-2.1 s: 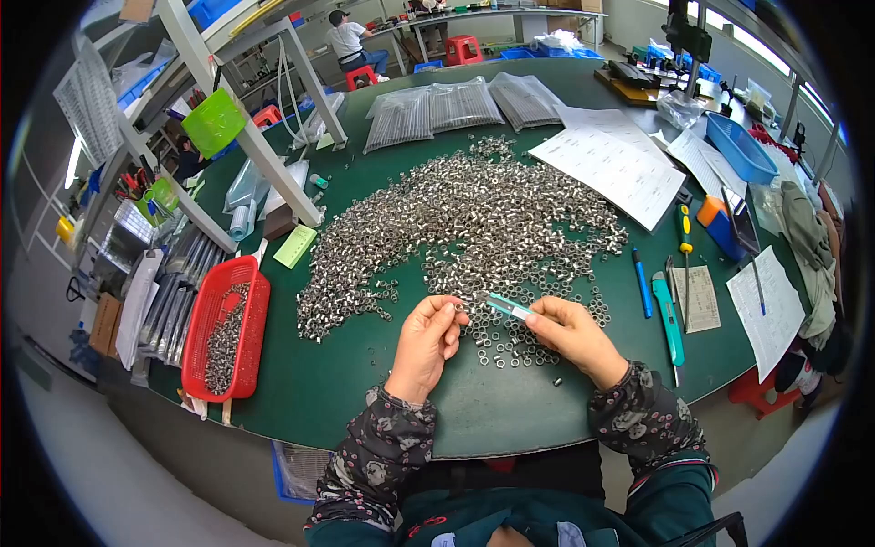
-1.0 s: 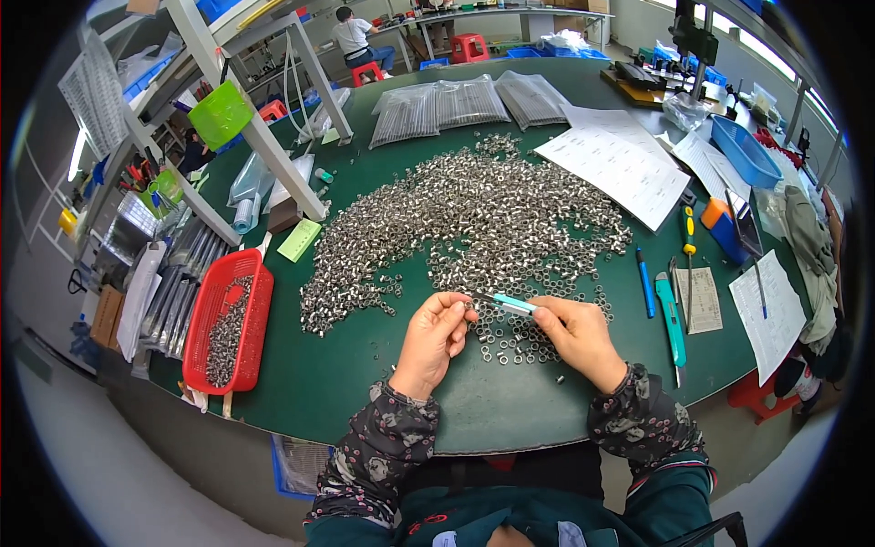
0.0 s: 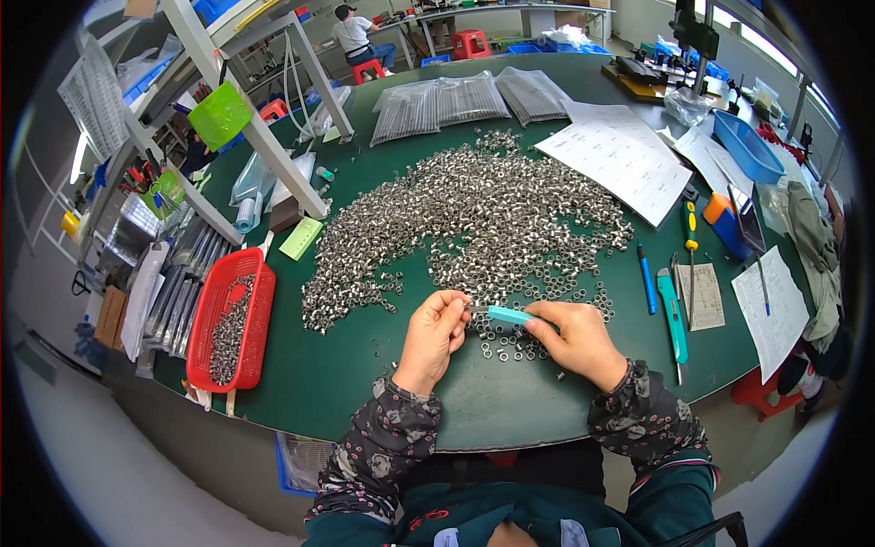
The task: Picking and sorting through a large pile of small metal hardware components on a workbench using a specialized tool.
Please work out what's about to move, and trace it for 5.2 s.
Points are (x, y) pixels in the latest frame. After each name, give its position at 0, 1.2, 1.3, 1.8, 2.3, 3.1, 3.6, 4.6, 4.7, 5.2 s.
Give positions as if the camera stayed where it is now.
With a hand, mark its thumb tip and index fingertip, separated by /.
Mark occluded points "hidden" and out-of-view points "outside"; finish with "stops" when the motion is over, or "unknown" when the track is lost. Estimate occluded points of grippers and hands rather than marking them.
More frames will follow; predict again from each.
left hand: (459, 300)/(467, 300) (457, 298)/(468, 309) (457, 298)/(468, 310) (462, 304)/(469, 320) (453, 297)/(464, 294) (458, 299)/(473, 297) (460, 299)/(468, 301) (461, 299)/(465, 306) (461, 300)/(466, 306) (457, 297)/(467, 297)
right hand: (528, 325)/(528, 317) (532, 325)/(535, 314) (532, 325)/(535, 313) (540, 312)/(542, 298) (532, 318)/(538, 307) (529, 323)/(535, 312) (529, 327)/(535, 318) (527, 327)/(534, 321) (526, 328)/(534, 321) (531, 320)/(535, 310)

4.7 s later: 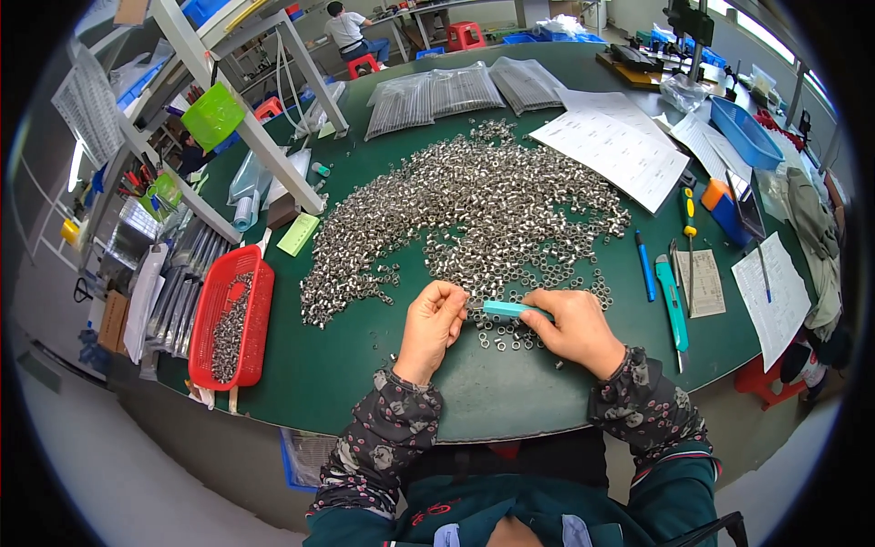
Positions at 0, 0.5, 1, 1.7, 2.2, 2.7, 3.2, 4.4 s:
slim light-teal craft knife: (510, 309) (515, 298) (514, 305) (523, 281) (515, 285) (498, 320) stops
small metal ring: (466, 298) (463, 290) (470, 298) (482, 339) hidden hidden hidden hidden
small metal ring: hidden hidden hidden hidden (479, 332) (442, 318) stops
left hand: (458, 290)/(463, 296) (454, 288)/(464, 287) (462, 297)/(467, 290) (478, 339)/(472, 335) (478, 337)/(467, 334) (430, 319)/(439, 316) (434, 319)/(444, 321) (432, 320)/(441, 315)
right hand: (523, 317)/(531, 310) (528, 309)/(532, 299) (527, 314)/(534, 307) (539, 294)/(543, 280) (532, 296)/(537, 285) (513, 330)/(516, 320) stops

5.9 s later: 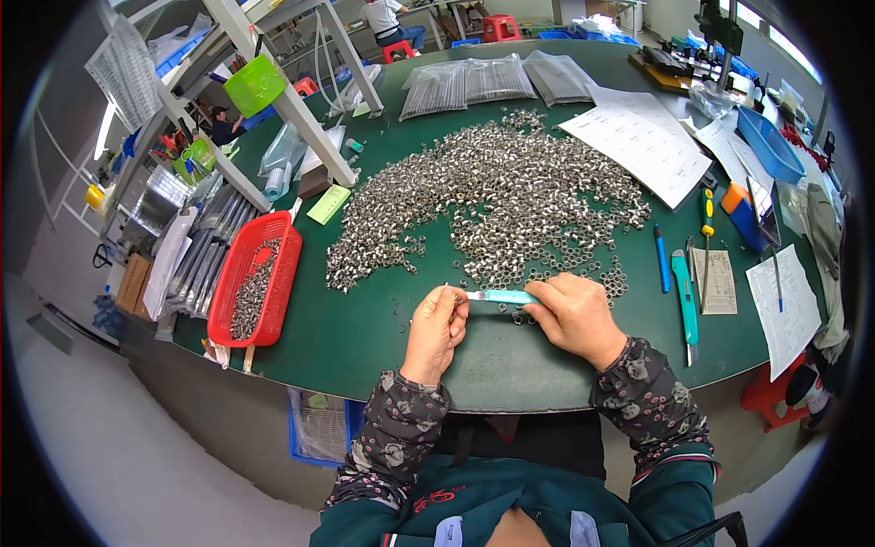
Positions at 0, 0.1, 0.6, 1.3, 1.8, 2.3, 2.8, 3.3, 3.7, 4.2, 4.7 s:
left hand: (446, 287)/(462, 299) (448, 288)/(464, 295) (455, 293)/(466, 287) (459, 293)/(466, 292) (455, 292)/(462, 295) (455, 291)/(462, 292) (456, 292)/(461, 290) (460, 296)/(461, 294) (454, 291)/(458, 290) (457, 294)/(460, 286) (461, 298)/(464, 290)

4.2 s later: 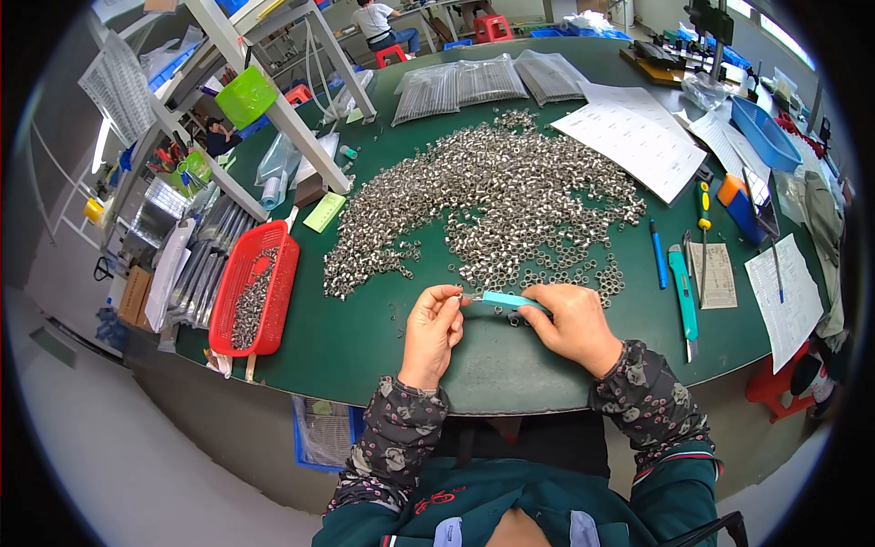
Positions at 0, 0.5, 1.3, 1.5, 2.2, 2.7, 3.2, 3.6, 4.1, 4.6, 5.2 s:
slim light-teal craft knife: (510, 299) (509, 306) (523, 277) (521, 277) (510, 300) (508, 303) (508, 304) (507, 303) (523, 273) (360, 146) (245, 54)
small metal ring: hidden hidden hidden (497, 306) (461, 295) (464, 300) (463, 302) (462, 301) (460, 287) (354, 269) (386, 282)
left hand: (453, 298)/(456, 290) (457, 302)/(460, 293) (494, 312)/(488, 309) (495, 309)/(489, 306) (452, 291)/(460, 291) (453, 292)/(463, 298) (452, 290)/(465, 302) (452, 290)/(466, 303) (449, 287)/(465, 304) (347, 270)/(365, 281) (381, 281)/(398, 296)
right hand: (523, 312)/(530, 303) (523, 315)/(530, 306) (542, 290)/(547, 276) (539, 290)/(546, 279) (525, 311)/(531, 300) (522, 314)/(529, 304) (525, 315)/(530, 302) (529, 312)/(532, 298) (520, 289)/(550, 291) (393, 160)/(385, 140) (261, 25)/(248, 31)

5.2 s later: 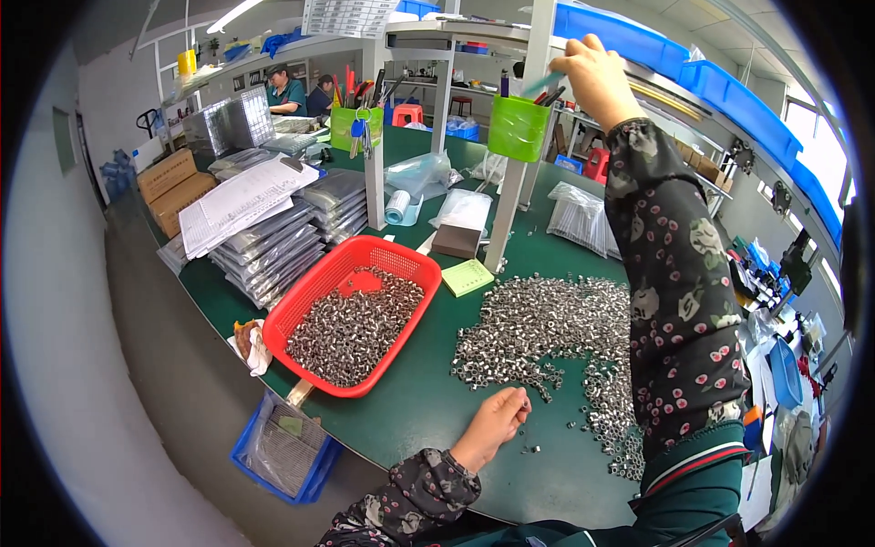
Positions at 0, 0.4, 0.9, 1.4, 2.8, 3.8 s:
large teal utility knife: (707, 483) (707, 483) (707, 483) (703, 485) (624, 449) (623, 452)
small metal ring: (524, 392) (523, 397) (487, 368) (479, 367) (586, 418) (582, 426)
left hand: (520, 390)/(527, 410) (519, 394)/(524, 412) (477, 361)/(486, 376) (473, 361)/(482, 371) (582, 414)/(586, 412) (582, 417)/(581, 428)
right hand: (573, 73)/(556, 65) (655, 127)/(620, 87) unknown

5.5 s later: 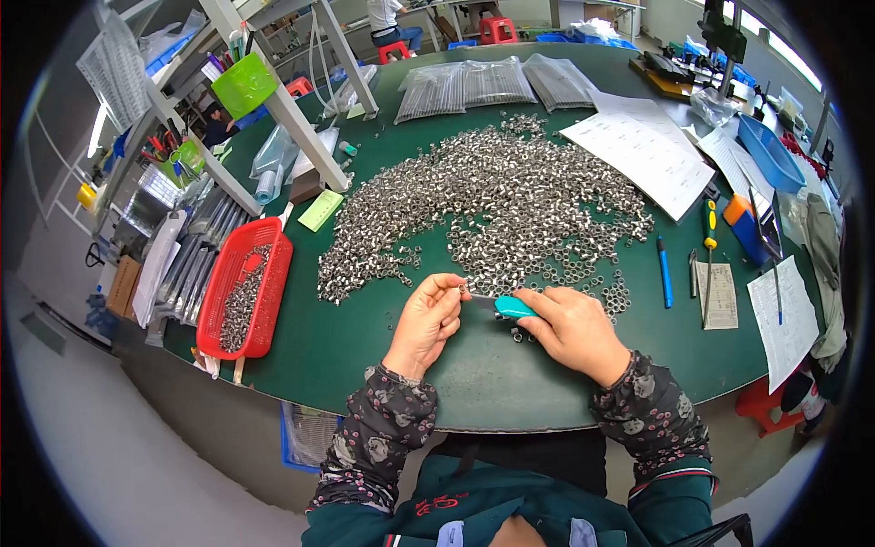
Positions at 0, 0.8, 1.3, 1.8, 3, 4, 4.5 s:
large teal utility knife: (530, 309) (533, 306) (532, 305) (529, 312) (531, 310) (545, 287) (532, 308)
small metal ring: hidden hidden hidden hidden hidden (497, 311) (469, 293)
left hand: (453, 287)/(459, 282) (462, 295)/(468, 291) (458, 290)/(468, 284) (459, 292)/(468, 286) (463, 294)/(468, 285) (493, 318)/(486, 310) (459, 293)/(463, 286)
right hand: (523, 324)/(523, 298) (526, 321)/(526, 295) (525, 322)/(525, 294) (520, 324)/(526, 306) (523, 323)/(528, 304) (540, 300)/(542, 269) (526, 323)/(527, 298)

